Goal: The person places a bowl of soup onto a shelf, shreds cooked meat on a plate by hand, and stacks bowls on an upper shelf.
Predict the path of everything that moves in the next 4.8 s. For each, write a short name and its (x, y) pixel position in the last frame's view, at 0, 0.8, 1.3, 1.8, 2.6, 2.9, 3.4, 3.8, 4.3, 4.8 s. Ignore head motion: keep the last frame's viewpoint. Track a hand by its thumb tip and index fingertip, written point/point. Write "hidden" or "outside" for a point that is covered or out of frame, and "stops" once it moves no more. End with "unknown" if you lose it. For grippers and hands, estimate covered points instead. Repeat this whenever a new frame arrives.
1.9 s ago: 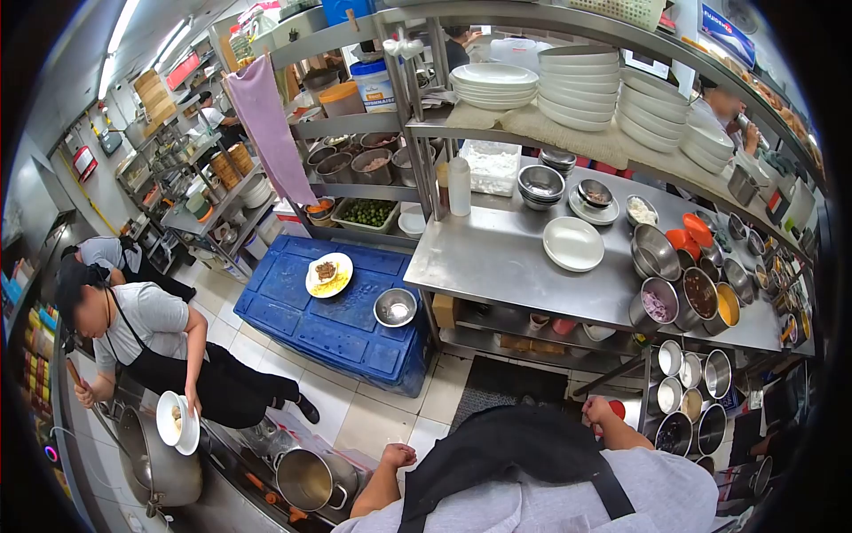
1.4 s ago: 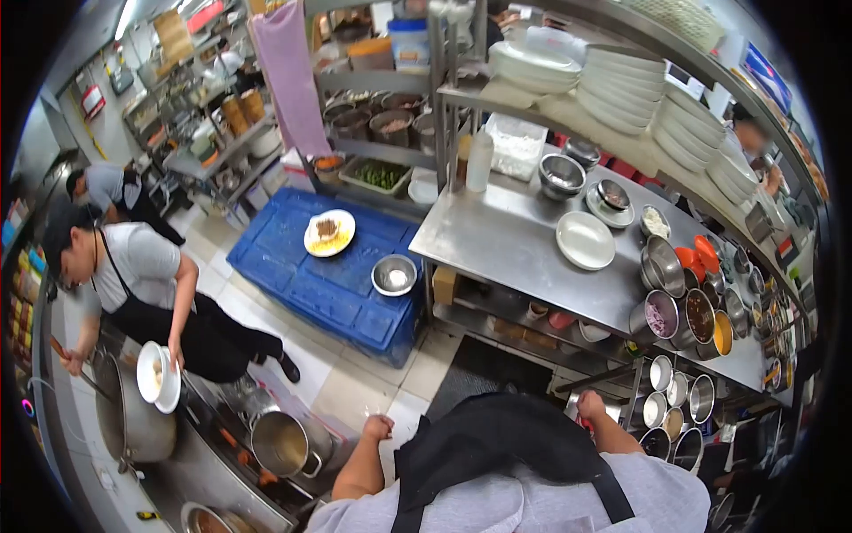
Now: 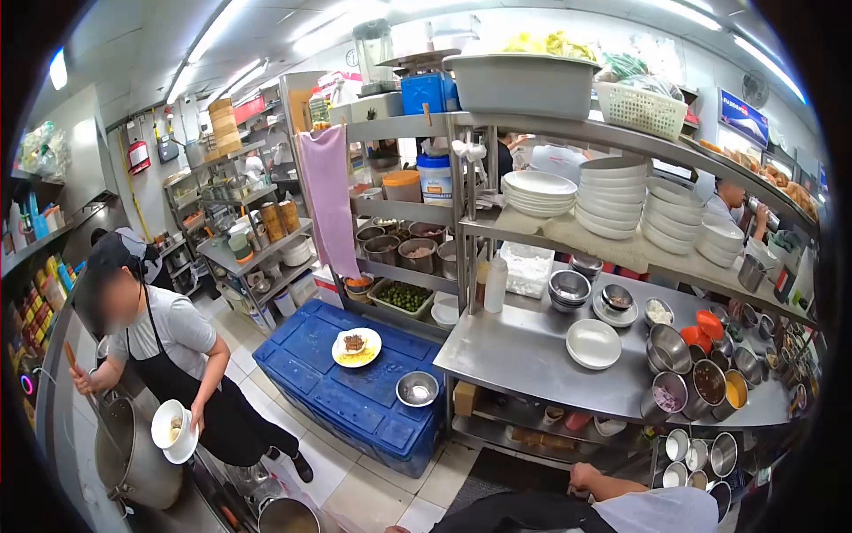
left hand: (410, 530)/(402, 529) (400, 515)/(397, 513) (384, 476)/(381, 475) (441, 513)/(438, 514) (449, 505)/(446, 504) (478, 428)/(461, 434) (420, 515)/(413, 524) (413, 506)/(404, 509) (453, 480)/(447, 487) (447, 496)/(441, 496)
right hand: (573, 482)/(573, 482) (603, 480)/(603, 479) (600, 470)/(600, 465) (595, 493)/(590, 492) outside (620, 441)/(617, 437) outside (604, 463)/(601, 466) (589, 462)/(586, 465) (602, 479)/(599, 481)

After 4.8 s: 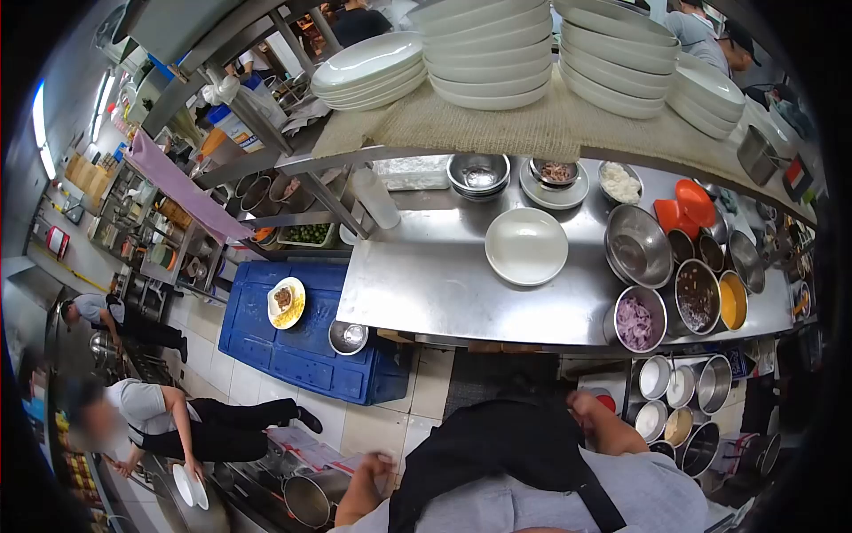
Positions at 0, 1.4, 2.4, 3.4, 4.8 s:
left hand: (396, 460)/(392, 457) (393, 97)/(371, 61) (365, 118)/(354, 130) (336, 109)/(341, 98) (333, 108)/(338, 87)
right hand: (570, 405)/(568, 406) (581, 399)/(578, 402) (297, 170)/(303, 164) (259, 126)/(277, 127) (338, 115)/(347, 117)

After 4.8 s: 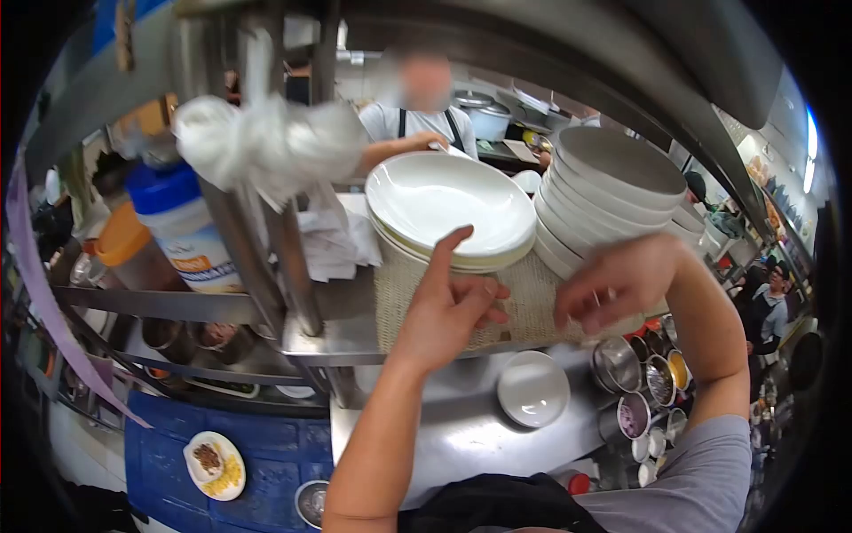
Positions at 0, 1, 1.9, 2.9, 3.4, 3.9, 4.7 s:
left hand: (491, 286)/(469, 236) (450, 264)/(445, 255) (451, 276)/(447, 259) (465, 271)/(451, 256) (739, 421)/(749, 412) (723, 430)/(736, 386) (752, 490)/(763, 464)
right hand: (588, 333)/(566, 327) (573, 324)/(571, 319) (557, 325)/(557, 321) (559, 322)/(557, 317) (573, 322)/(570, 316) (577, 325)/(567, 319) (583, 482)/(578, 482)

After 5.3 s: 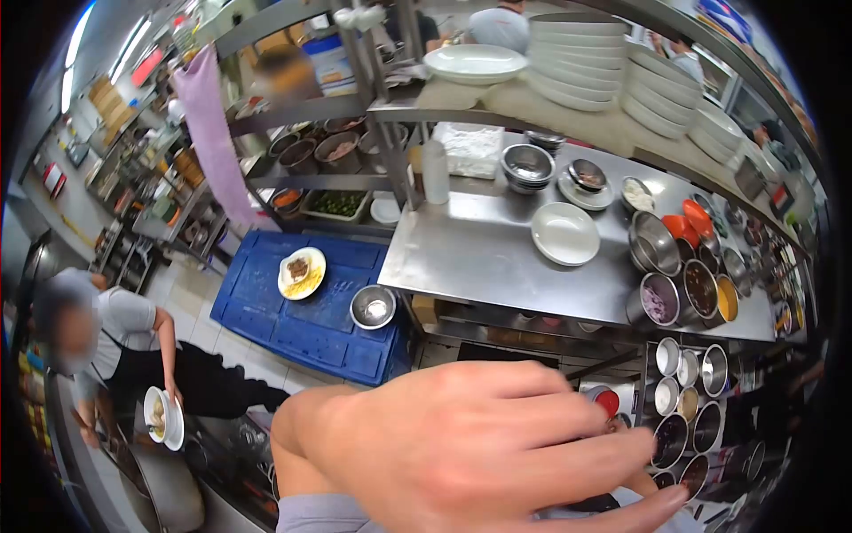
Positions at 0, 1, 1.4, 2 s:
long steel ladle with wooden handle: (117, 461) (117, 461) (117, 461) (241, 390)
left hand: (604, 468)/(646, 484) (462, 486)/(454, 474) (385, 519)/(376, 507) (201, 387)/(181, 397)
right hand: (603, 427)/(603, 429) (540, 395)/(534, 393) (315, 412)/(304, 409) (120, 401)/(97, 398)

